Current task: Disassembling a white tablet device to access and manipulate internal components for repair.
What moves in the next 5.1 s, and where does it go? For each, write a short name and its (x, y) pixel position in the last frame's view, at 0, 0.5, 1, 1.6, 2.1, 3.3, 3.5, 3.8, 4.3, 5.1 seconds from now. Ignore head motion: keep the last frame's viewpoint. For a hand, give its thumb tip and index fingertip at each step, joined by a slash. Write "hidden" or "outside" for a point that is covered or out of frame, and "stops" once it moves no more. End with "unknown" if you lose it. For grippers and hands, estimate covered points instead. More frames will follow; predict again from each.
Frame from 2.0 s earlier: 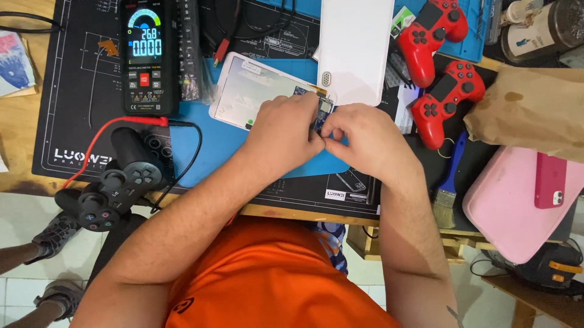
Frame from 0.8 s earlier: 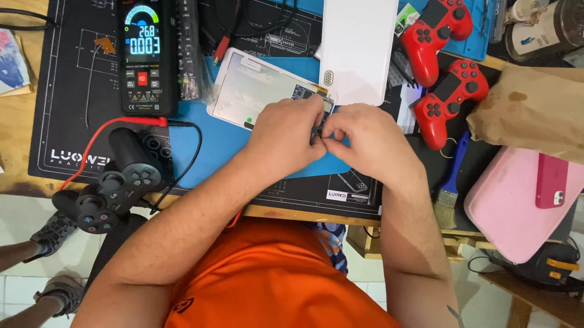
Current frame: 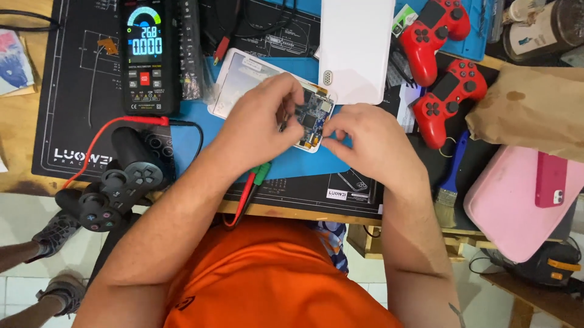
left hand: (291, 123)/(300, 105) (290, 147)/(297, 123) (291, 146)/(296, 122) (290, 146)/(296, 125) (290, 147)/(296, 124) (290, 146)/(295, 124) (290, 147)/(296, 123) (290, 146)/(296, 120) (292, 149)/(299, 99) (295, 154)/(310, 79)
right hand: (327, 141)/(326, 138) (320, 147)/(318, 143) (323, 158)/(322, 155) (318, 143)/(317, 140) (320, 141)/(320, 136) (314, 144)/(318, 145) (313, 146)/(318, 148) (313, 148)/(319, 149) (317, 145)/(322, 130) (339, 121)/(330, 101)

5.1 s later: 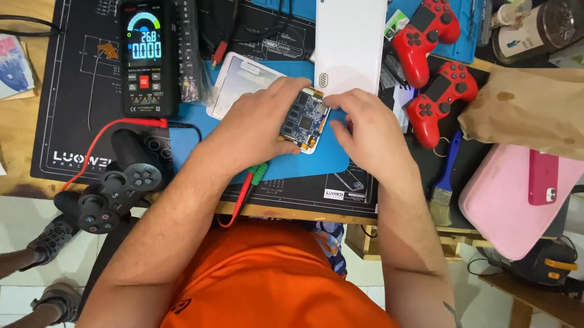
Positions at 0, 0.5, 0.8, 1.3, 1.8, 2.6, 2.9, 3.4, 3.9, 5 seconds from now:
white tablet back cover: (349, 44) (342, 44) (339, 44) (338, 45) (327, 43) (323, 46) (320, 46) (320, 46) (315, 42) (314, 43)
red and yellow screwdriver: hidden hidden hidden (356, 129) (415, 122) (367, 124) (361, 126) (358, 127) (345, 125) (337, 133)
right hand: (336, 123)/(327, 103) (333, 122)/(327, 101) (333, 122)/(327, 98) (339, 142)/(362, 120) (424, 131)/(458, 115) (371, 121)/(399, 108) (361, 122)/(387, 111) (357, 125)/(382, 114) (331, 139)/(372, 117) (346, 142)/(331, 133)

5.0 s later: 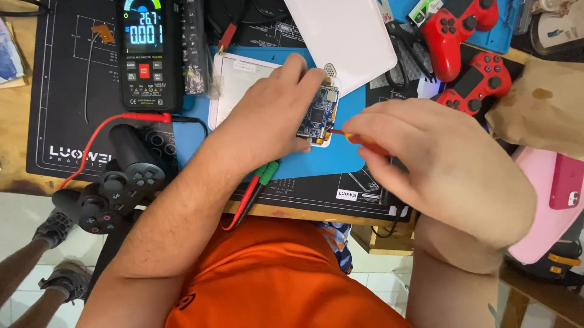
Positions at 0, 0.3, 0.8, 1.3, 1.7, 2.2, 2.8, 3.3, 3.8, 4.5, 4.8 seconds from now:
red and yellow screwdriver: (360, 139) (363, 138) (396, 127) (378, 132) (443, 132) (348, 149) stops
left hand: (302, 153)/(320, 79) (301, 143)/(322, 95) (303, 147)/(321, 144) (300, 156)/(308, 157) (314, 140)/(313, 138) (323, 192)/(327, 161) (227, 272)/(234, 236) (138, 263)/(130, 232) (108, 258)/(97, 226) (226, 256)/(229, 221) (245, 203)/(260, 189)
right hand: (367, 147)/(351, 137) (381, 158)/(361, 134) (403, 137)/(407, 116) (382, 141)/(390, 125) (452, 149)/(448, 113) (339, 179)/(333, 161) (330, 176)/(333, 170) (328, 171)/(329, 175) (335, 168)/(338, 169) (318, 182)/(322, 189) (314, 183)/(318, 189)

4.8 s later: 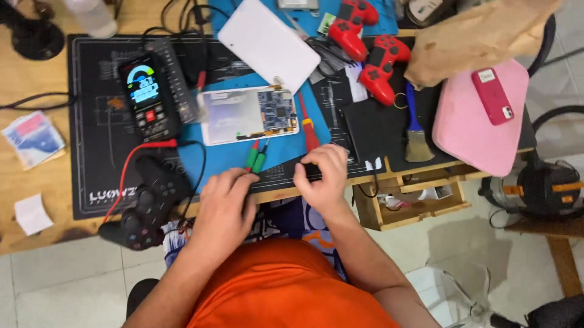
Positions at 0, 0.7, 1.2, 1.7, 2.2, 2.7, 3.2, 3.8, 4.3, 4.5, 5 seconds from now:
left hand: (250, 196)/(258, 178) (236, 176)/(246, 182) (249, 196)/(249, 195) (154, 316)/(153, 317) outside outside outside unknown
right hand: (298, 161)/(302, 163) (302, 152)/(308, 154) (299, 159)/(313, 150) (243, 269)/(251, 267) (162, 318)/(167, 320) outside outside unknown

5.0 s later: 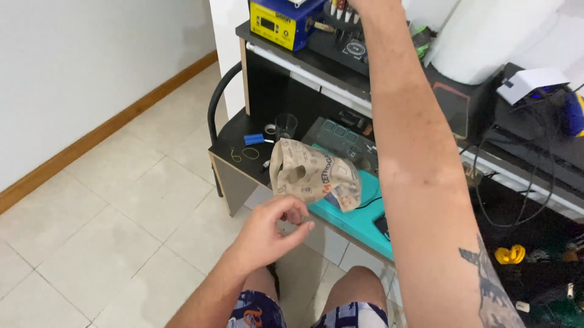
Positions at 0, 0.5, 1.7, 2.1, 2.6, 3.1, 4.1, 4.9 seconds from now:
left hand: (310, 226)/(307, 222) (292, 223)/(288, 214) outside outside outside outside outside outside
right hand: (359, 19)/(372, 12) (339, 116)/(351, 110) outside outside outside outside outside outside

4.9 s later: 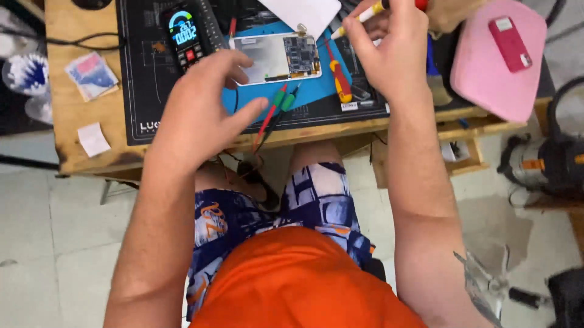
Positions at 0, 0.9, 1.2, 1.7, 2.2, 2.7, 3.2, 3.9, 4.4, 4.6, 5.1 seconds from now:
opened white tablet with exposed circuit board: (276, 58) (272, 66) (272, 71) (273, 84) (275, 88) stops
small yellow and white precision screwdriver: (363, 17) outside outside (334, 8) (334, 18) (334, 15) stops
left hand: (259, 103)/(248, 67) (305, 26)/(305, 14) (318, 62)/(305, 26) (321, 73)/(304, 38) (322, 77)/(307, 43) stops
right hand: (346, 16)/(362, 5) (326, 5)/outside (326, 4)/outside (326, 12)/(329, 0) (327, 23)/(331, 10) (326, 20)/(331, 7) (326, 18)/(330, 5) (327, 18)/(330, 5) (324, 23)/(323, 4) (318, 21)/outside (320, 17)/(320, 5)

